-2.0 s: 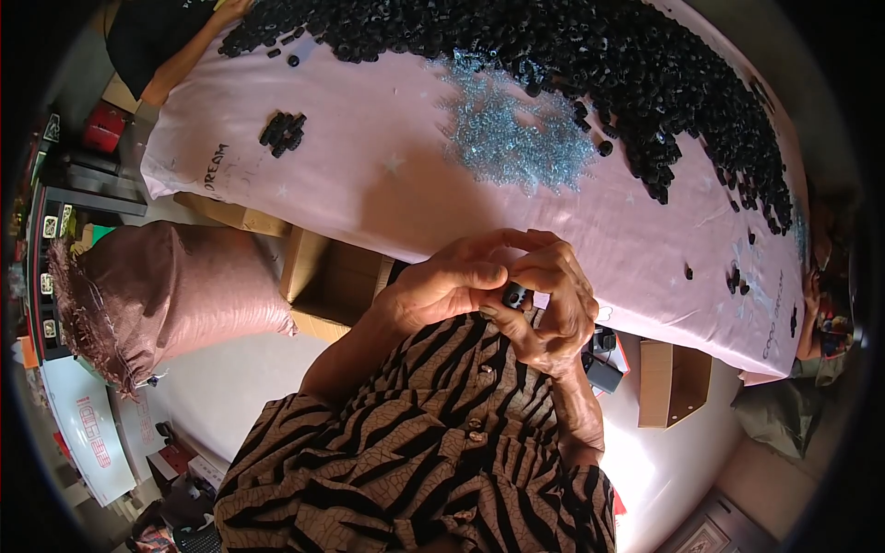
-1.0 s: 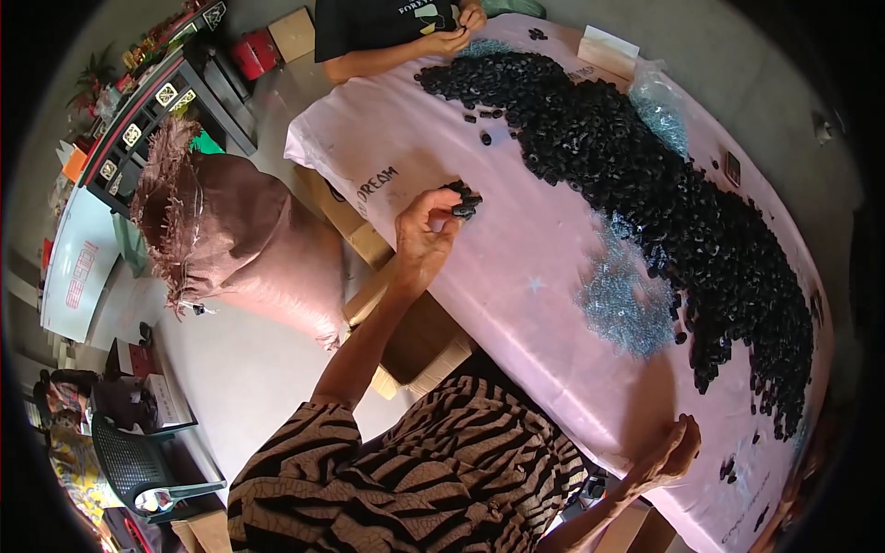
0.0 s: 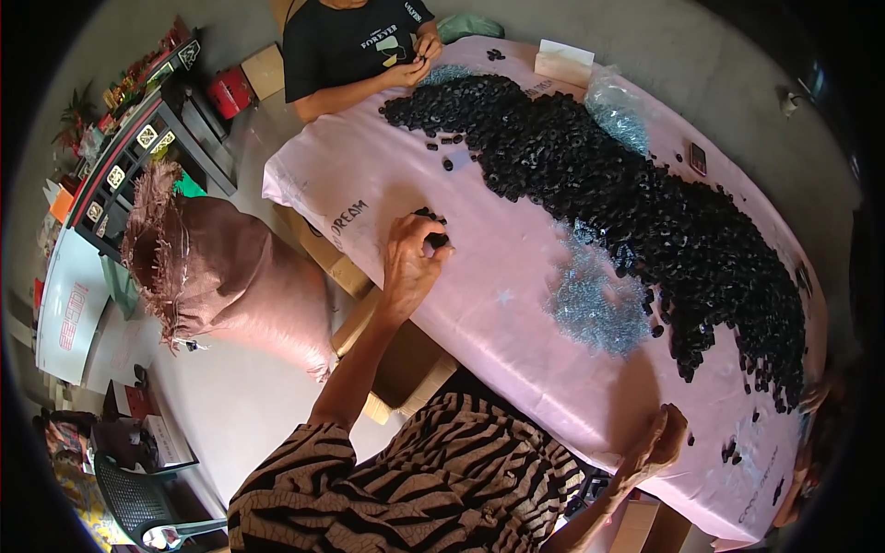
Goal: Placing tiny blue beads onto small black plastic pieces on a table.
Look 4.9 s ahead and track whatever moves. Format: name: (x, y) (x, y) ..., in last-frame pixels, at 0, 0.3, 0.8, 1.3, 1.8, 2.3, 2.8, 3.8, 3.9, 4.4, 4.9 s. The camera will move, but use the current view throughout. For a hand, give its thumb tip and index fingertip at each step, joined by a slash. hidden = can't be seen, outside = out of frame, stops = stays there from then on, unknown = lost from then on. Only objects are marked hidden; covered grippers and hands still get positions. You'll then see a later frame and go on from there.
small black plastic piece: hidden hidden (509, 199) (519, 217) (554, 289) (566, 360) (565, 360) (565, 358) (562, 355) (563, 359) (568, 363)
left hand: (442, 245)/(443, 230) (480, 216)/(483, 204) (503, 202)/(508, 190) (520, 220)/(523, 212) (553, 299)/(562, 289) (567, 371)/(574, 353) (563, 371)/(571, 353) (563, 367)/(571, 352) (563, 365)/(574, 350) (564, 368)/(575, 353) (571, 371)/(580, 360)
right hand: (667, 413)/(668, 407) (661, 413)/(660, 409) (656, 415)/(659, 406) (656, 415)/(658, 408) (644, 410)/(646, 396) (627, 367)/(633, 357) (626, 377)/(628, 369) (630, 383)/(636, 371) (631, 383)/(637, 369) (630, 382)/(642, 364) (631, 383)/(630, 369)

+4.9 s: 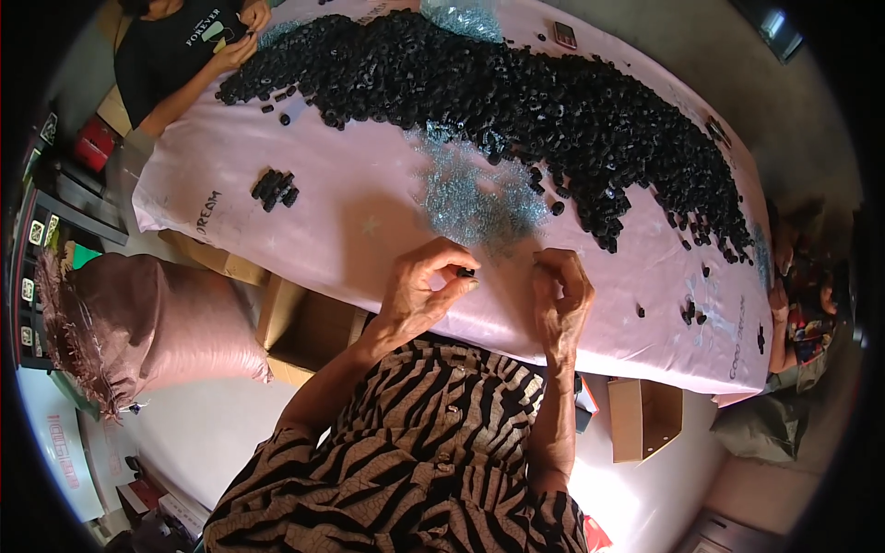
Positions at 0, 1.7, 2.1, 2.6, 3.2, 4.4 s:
small black plastic piece: (466, 272) (493, 260) (491, 259) stops
tiny blue spring-like bead: (535, 260) (512, 268) stops
left hand: (474, 280)/(477, 265) (497, 272)/(497, 251) (499, 271)/(499, 248) (496, 273)/(499, 251) stops
right hand: (548, 272)/(541, 258) (516, 270)/(513, 273) (514, 277)/(515, 271) stops

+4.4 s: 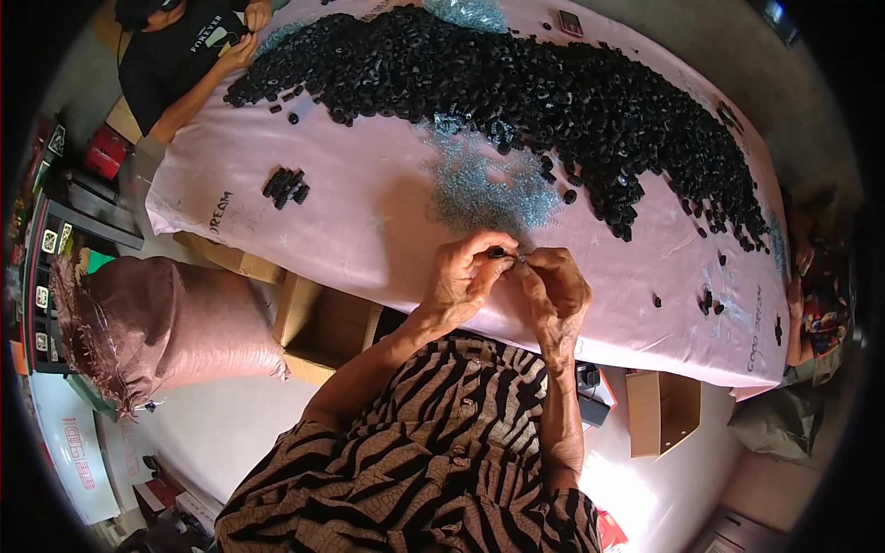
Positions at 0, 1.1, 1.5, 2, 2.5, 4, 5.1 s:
small black plastic piece: (496, 253) (494, 253) (494, 253) (489, 249) (462, 224) (467, 201) (468, 240)
tiny blue spring-like bead: (520, 259) (518, 260) (517, 264) (508, 259) (487, 226) (513, 204) (514, 208)
left hand: (504, 261)/(513, 242) (502, 256)/(512, 245) (506, 259)/(512, 241) (504, 259)/(502, 234) (476, 230)/(479, 215) (506, 205)/(504, 191) (490, 248)/(497, 229)
right hand: (526, 274)/(529, 263) (520, 271)/(524, 260) (516, 275)/(520, 244) (519, 273)/(512, 253) (505, 233)/(490, 216) (517, 217)/(514, 195) (525, 211)/(516, 204)

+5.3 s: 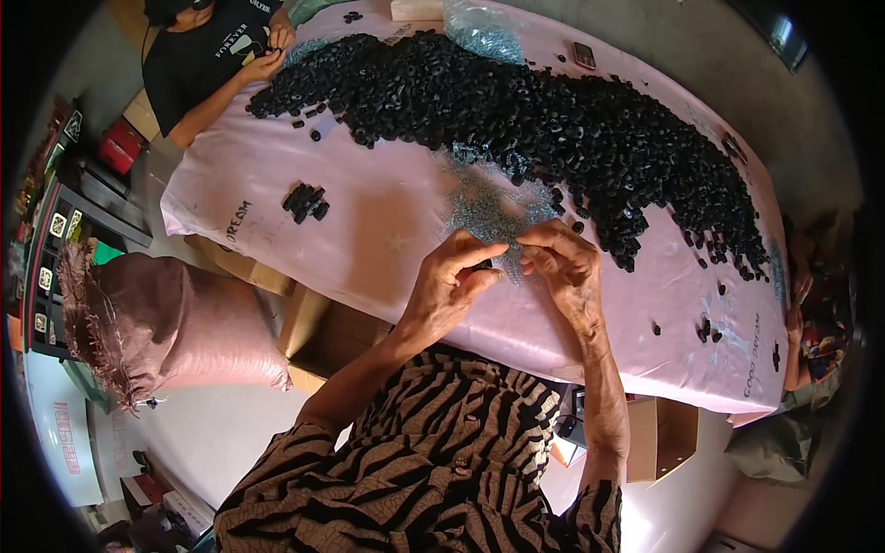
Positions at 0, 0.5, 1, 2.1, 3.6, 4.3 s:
small black plastic piece: (483, 264) (481, 275) (486, 281) (498, 293) (492, 299) (458, 255)
tiny blue spring-like bead: (517, 242) (512, 276) (501, 281) (507, 290) hidden hidden
left hand: (490, 275)/(502, 250) (486, 287)/(484, 261) (485, 296)/(492, 268) (485, 297)/(493, 285) (477, 300)/(489, 288) (442, 257)/(453, 248)
right hand: (528, 249)/(521, 239) (521, 279)/(519, 267) (511, 290)/(509, 278) (514, 290)/(512, 285) (503, 326)/(501, 304) (508, 337)/(503, 320)

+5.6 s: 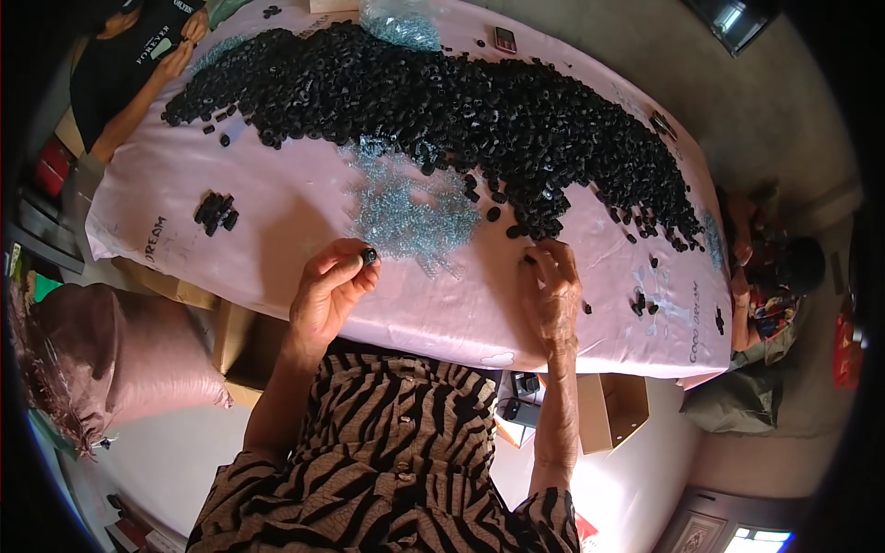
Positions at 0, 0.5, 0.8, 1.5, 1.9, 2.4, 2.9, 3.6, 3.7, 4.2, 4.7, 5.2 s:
right hand: (535, 261)/(533, 251) (554, 212)/(536, 190) (557, 225)/(539, 214) (529, 213)/(533, 201) (534, 212)/(537, 201) (604, 224)/(600, 212) (530, 267)/(553, 240) (590, 252)/(593, 235) (580, 237)/(583, 221) (526, 239)/(528, 216) (542, 224)/(543, 204) (523, 225)/(520, 207)

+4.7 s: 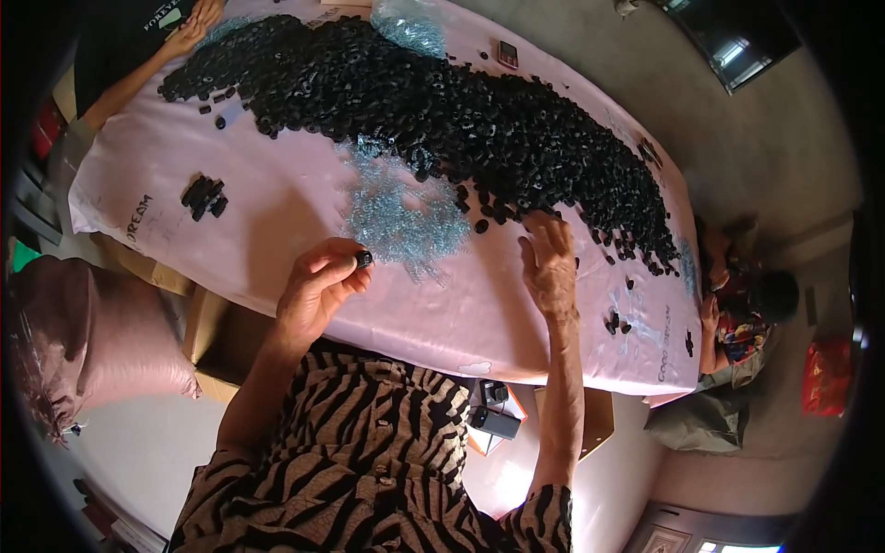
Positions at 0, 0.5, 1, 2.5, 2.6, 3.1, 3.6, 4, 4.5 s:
small black plastic piece: (364, 259) (365, 258) (366, 259) (365, 256) (366, 257) (374, 263) (398, 296) (393, 295) (399, 299)
small black plastic cap: hidden hidden hidden hidden hidden (467, 269) (448, 298) (415, 310) (419, 309)
left hand: (351, 262)/(361, 251) (348, 262)/(359, 252) (348, 262)/(359, 251) (350, 260)/(359, 249) (349, 259)/(359, 250) (358, 267)/(369, 257) (379, 292)/(394, 285) (374, 296)/(387, 282) (383, 303)/(391, 289)
right hand: (531, 241)/(533, 222) (512, 241)/(511, 223) (506, 243)/(502, 225) (530, 230)/(527, 221) (530, 232)/(527, 219) (473, 276)/(469, 262) (455, 301)/(454, 289) (422, 321)/(423, 303) (426, 319)/(429, 306)

